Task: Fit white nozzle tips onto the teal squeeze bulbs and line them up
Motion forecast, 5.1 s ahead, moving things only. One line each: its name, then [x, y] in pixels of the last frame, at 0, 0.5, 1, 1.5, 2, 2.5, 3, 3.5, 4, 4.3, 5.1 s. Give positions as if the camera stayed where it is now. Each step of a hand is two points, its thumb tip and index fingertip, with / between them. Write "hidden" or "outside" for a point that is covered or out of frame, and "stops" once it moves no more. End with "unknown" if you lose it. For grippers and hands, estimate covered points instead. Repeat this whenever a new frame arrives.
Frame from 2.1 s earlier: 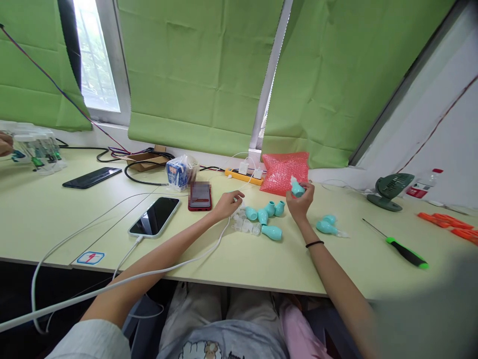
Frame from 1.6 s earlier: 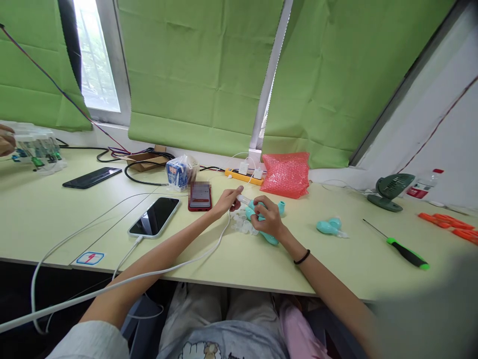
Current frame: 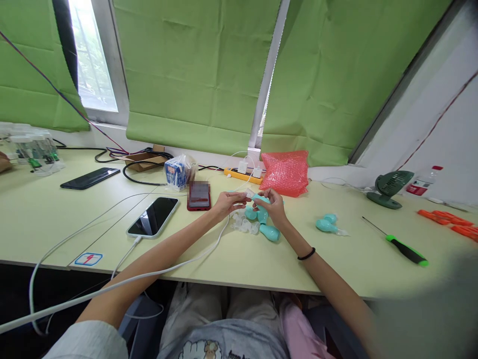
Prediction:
right hand: [257, 200]/[266, 198] [253, 203]/[256, 199] [251, 204]/[254, 201] [251, 204]/[255, 200] [251, 204]/[257, 201] [252, 203]/[257, 199] [253, 204]/[253, 202] [253, 203]/[258, 201] [253, 203]/[258, 202] [253, 203]/[254, 200] [248, 206]/[248, 201]

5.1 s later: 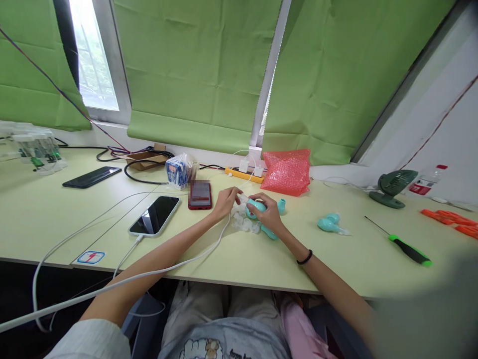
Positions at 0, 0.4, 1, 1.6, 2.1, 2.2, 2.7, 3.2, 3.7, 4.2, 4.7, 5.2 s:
teal squeeze bulb: [257, 206] [256, 210] [278, 190] [258, 203] [259, 203] [259, 203] [259, 203] hidden hidden hidden hidden hidden
teal squeeze bulb: [328, 224] [328, 224] [328, 224] [328, 224] [328, 224] [326, 226] [292, 190] [257, 210] [269, 205] stops
translucent white nozzle tip: [344, 231] [344, 231] [344, 231] [344, 231] [310, 211] [304, 207] [273, 188] [243, 210] [248, 205] [252, 200] [254, 196] [255, 195]
left hand: [239, 191]/[245, 197] [249, 197]/[237, 206] [249, 210]/[245, 203] [250, 213]/[250, 211] [249, 208]/[248, 207] [249, 206]/[248, 206] [240, 188]/[242, 196] [248, 192]/[240, 210] [241, 185]/[240, 204] [250, 203]/[255, 198] [250, 199]/[250, 196] [252, 198]/[252, 196]
right hand: [249, 206]/[249, 200] [249, 208]/[246, 202] [276, 185]/[278, 177] [260, 201]/[259, 199] [309, 205]/[309, 197] [322, 220]/[317, 207] [290, 197]/[291, 185] [256, 212]/[264, 208] [268, 201]/[272, 200] [261, 200]/[264, 201] [259, 205]/[263, 205] [259, 204]/[266, 206]

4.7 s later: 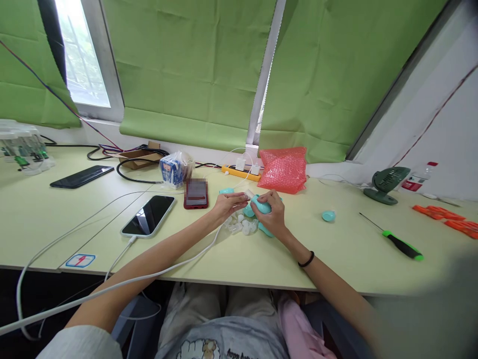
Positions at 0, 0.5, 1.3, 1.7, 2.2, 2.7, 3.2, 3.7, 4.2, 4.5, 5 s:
teal squeeze bulb: [261, 204] [262, 205] [262, 205] [263, 205] [263, 206] [263, 205] [262, 205] [263, 206] [265, 208] [261, 206] [252, 218]
left hand: [247, 197]/[247, 195] [248, 197]/[248, 195] [245, 203]/[245, 204] [249, 204]/[250, 200] [249, 203]/[250, 200] [249, 201]/[251, 197] [246, 203]/[247, 202] [248, 203]/[248, 204] [242, 210]/[242, 211] [238, 202]/[242, 203] [245, 196]/[237, 210]
right hand: [255, 203]/[260, 204] [255, 202]/[263, 204] [253, 205]/[263, 204] [254, 204]/[265, 203] [254, 206]/[264, 205] [255, 202]/[265, 205] [255, 203]/[264, 204] [254, 204]/[264, 205] [259, 200]/[264, 199] [253, 206]/[259, 203] [243, 219]/[246, 211]

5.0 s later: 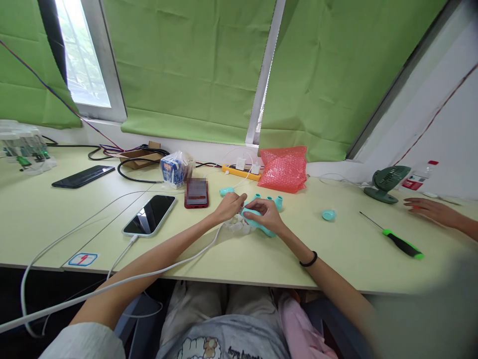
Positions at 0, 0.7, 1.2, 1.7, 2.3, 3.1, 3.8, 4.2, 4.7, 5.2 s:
teal squeeze bulb: [253, 216] [281, 204] [283, 214] stops
teal squeeze bulb: [329, 215] [329, 215] [329, 215] [327, 218] [254, 209] [266, 205] [262, 212] stops
left hand: [246, 195]/[238, 209] [245, 199]/[241, 201] [244, 203]/[241, 202] [239, 201]/[242, 197] [249, 192]/[237, 208] [247, 206]/[245, 200] [252, 200]/[252, 199] stops
right hand: [244, 218]/[247, 210] [274, 199]/[272, 192] [279, 210]/[284, 210] [322, 212]/[323, 211] [253, 214]/[253, 217] [258, 203]/[257, 198] [259, 201]/[252, 201] [257, 202]/[251, 202] [259, 203]/[250, 205] [256, 202]/[250, 200]

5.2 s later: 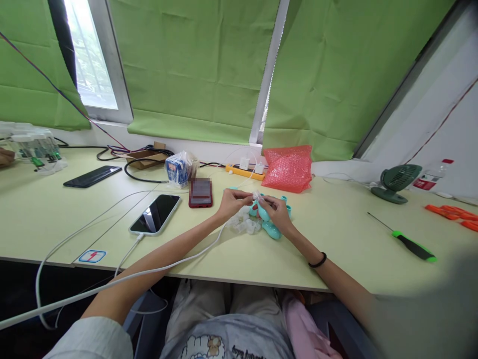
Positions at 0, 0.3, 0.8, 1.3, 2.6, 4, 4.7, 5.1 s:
teal squeeze bulb: [264, 212] [264, 212] [265, 212] [267, 212] [268, 212] [261, 210] [284, 196] [296, 194]
translucent white nozzle tip: [256, 195] [257, 196] [257, 195] [253, 199] hidden [249, 207] hidden hidden
left hand: [256, 199]/[255, 196] [256, 199]/[255, 196] [256, 199]/[255, 201] [248, 201]/[249, 201] [242, 195]/[243, 194] [255, 196]/[244, 212] [248, 188]/[244, 200] [250, 204]/[253, 199]
right hand: [260, 201]/[254, 199] [260, 201]/[254, 200] [261, 202]/[257, 200] [262, 200]/[257, 206] [261, 203]/[257, 204] [252, 215]/[251, 208] [278, 192]/[277, 189] [294, 187]/[297, 189]

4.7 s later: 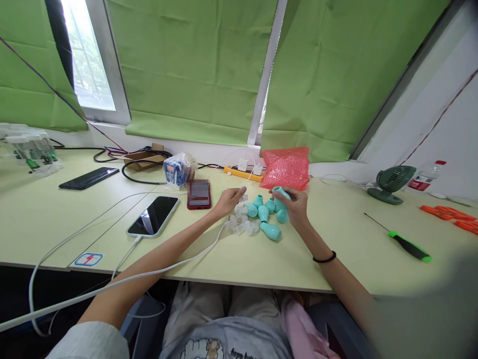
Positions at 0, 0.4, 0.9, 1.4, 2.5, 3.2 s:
teal squeeze bulb: [282, 197] [295, 195] [293, 209] [294, 199] stops
teal squeeze bulb: [271, 231] [271, 231] [271, 231] [271, 231] [274, 234] [285, 218]
teal squeeze bulb: [252, 210] [252, 210] [253, 210] [250, 211] [255, 188] [258, 192]
left hand: [247, 190]/[243, 202] [248, 205]/[251, 200] [256, 217]/[259, 206] [257, 211]/[254, 200] [255, 194]/[257, 185] [253, 186]/[260, 181]
right hand: [277, 193]/[275, 191] [292, 189]/[295, 190] [290, 200]/[293, 198] [296, 195]/[297, 191] [272, 232]/[269, 227] [283, 212]/[287, 202]

